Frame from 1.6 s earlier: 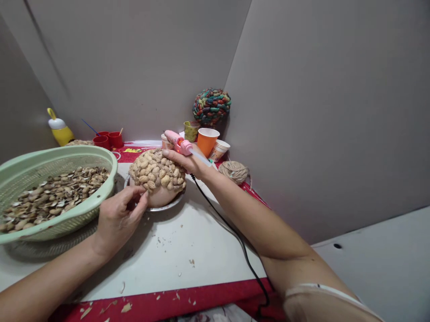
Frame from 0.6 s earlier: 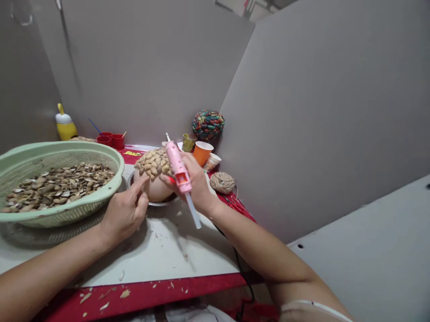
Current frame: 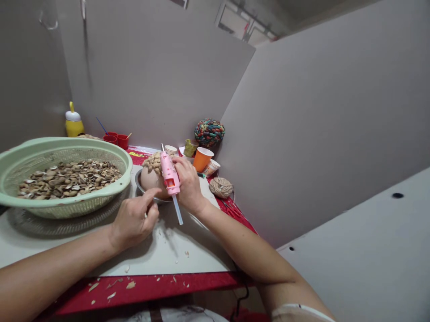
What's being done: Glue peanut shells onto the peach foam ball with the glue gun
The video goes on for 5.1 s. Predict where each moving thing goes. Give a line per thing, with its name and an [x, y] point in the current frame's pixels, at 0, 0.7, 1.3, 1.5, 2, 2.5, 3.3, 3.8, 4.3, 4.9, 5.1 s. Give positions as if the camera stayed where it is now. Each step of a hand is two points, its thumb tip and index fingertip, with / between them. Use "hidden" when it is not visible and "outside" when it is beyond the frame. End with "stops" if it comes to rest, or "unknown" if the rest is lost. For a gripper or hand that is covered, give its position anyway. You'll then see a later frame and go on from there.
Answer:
pink hot glue gun: [169, 174] [195, 175] [223, 209] [223, 211] [221, 208] [233, 189] [200, 160] [186, 147] stops
peach foam ball covered with peanut shells: [156, 174] [164, 175] stops
left hand: [153, 204]/[163, 192] [164, 212]/[167, 204] [173, 200]/[181, 213] [182, 197]/[192, 223] [199, 208]/[203, 233] [194, 289]/[193, 297] [154, 189]/[151, 190] [154, 189]/[150, 160] [156, 188]/[147, 159] [156, 186]/[152, 159] [157, 185]/[152, 160]
right hand: [167, 177]/[165, 171] [180, 178]/[181, 171] [194, 215]/[196, 203] [195, 218]/[196, 205] [198, 209]/[205, 209] [213, 192]/[214, 198] unknown

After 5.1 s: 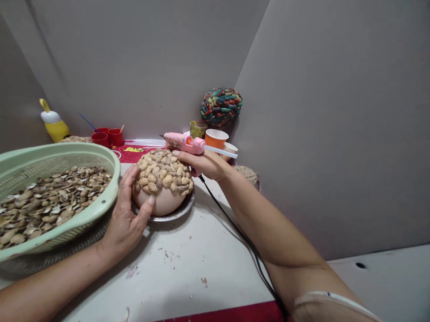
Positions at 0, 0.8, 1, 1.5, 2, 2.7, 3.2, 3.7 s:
pink hot glue gun: [185, 142] [185, 142] [185, 142] [204, 133] [253, 165] outside [316, 267] [236, 158]
left hand: [151, 198]/[138, 166] [152, 199]/[140, 167] [151, 201]/[138, 167] [159, 212]/[138, 170] [146, 248]/[128, 201] unknown
right hand: [170, 153]/[163, 140] [169, 154]/[164, 141] [169, 152]/[164, 142] [184, 140]/[181, 124] [224, 175]/[209, 154] outside/[190, 314] [272, 290]/[241, 283] [213, 153]/[214, 163]

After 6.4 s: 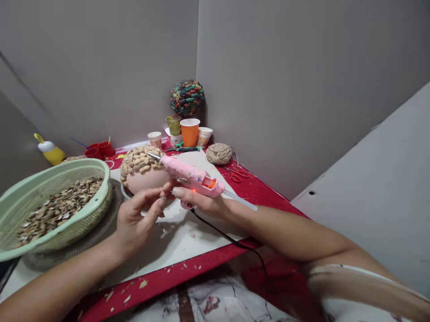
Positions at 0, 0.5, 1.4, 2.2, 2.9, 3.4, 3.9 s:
pink hot glue gun: [190, 177] [192, 173] [189, 168] [192, 174] [201, 159] [180, 186] [183, 186]
left hand: [164, 201]/[167, 191] [163, 198]/[159, 196] [185, 275]/[192, 286] [153, 190]/[147, 189] [160, 200]/[162, 208] [164, 194]/[163, 204] [170, 200]/[171, 217]
right hand: [170, 192]/[161, 196] [174, 185]/[161, 187] [176, 178]/[160, 182] [178, 187]/[161, 196] [188, 167]/[172, 176] [161, 201]/[166, 194] [168, 193]/[177, 196]

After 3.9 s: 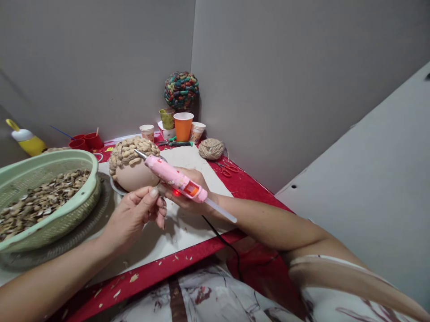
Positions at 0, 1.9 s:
pink hot glue gun: [175, 179] [181, 198]
right hand: [159, 186]/[169, 189] [161, 205]/[171, 200]

